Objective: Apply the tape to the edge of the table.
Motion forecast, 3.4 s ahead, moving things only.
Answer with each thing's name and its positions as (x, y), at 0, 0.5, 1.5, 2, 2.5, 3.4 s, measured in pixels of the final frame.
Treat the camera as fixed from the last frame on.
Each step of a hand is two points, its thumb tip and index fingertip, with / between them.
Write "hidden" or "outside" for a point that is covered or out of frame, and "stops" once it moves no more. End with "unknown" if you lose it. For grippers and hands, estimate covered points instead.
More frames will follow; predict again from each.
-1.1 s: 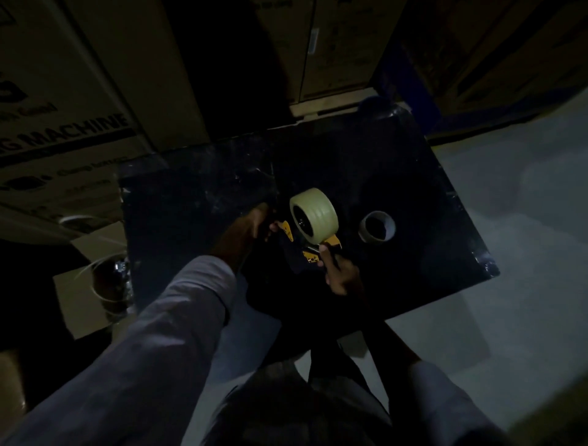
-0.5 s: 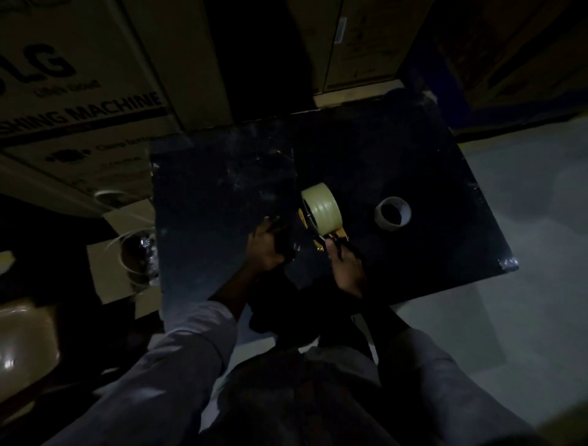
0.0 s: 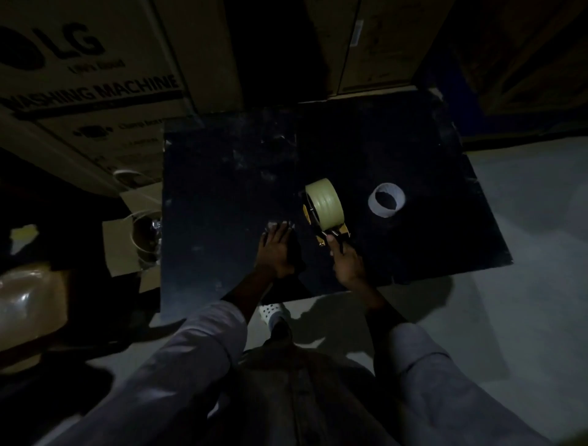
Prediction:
yellow tape dispenser with tape roll: (324, 211) (357, 273) hidden hidden (411, 324) (289, 224)
left hand: (298, 264)/(288, 221) (305, 298)/(298, 256) unknown
right hand: (332, 229)/(330, 244) (366, 300)/(358, 304) unknown

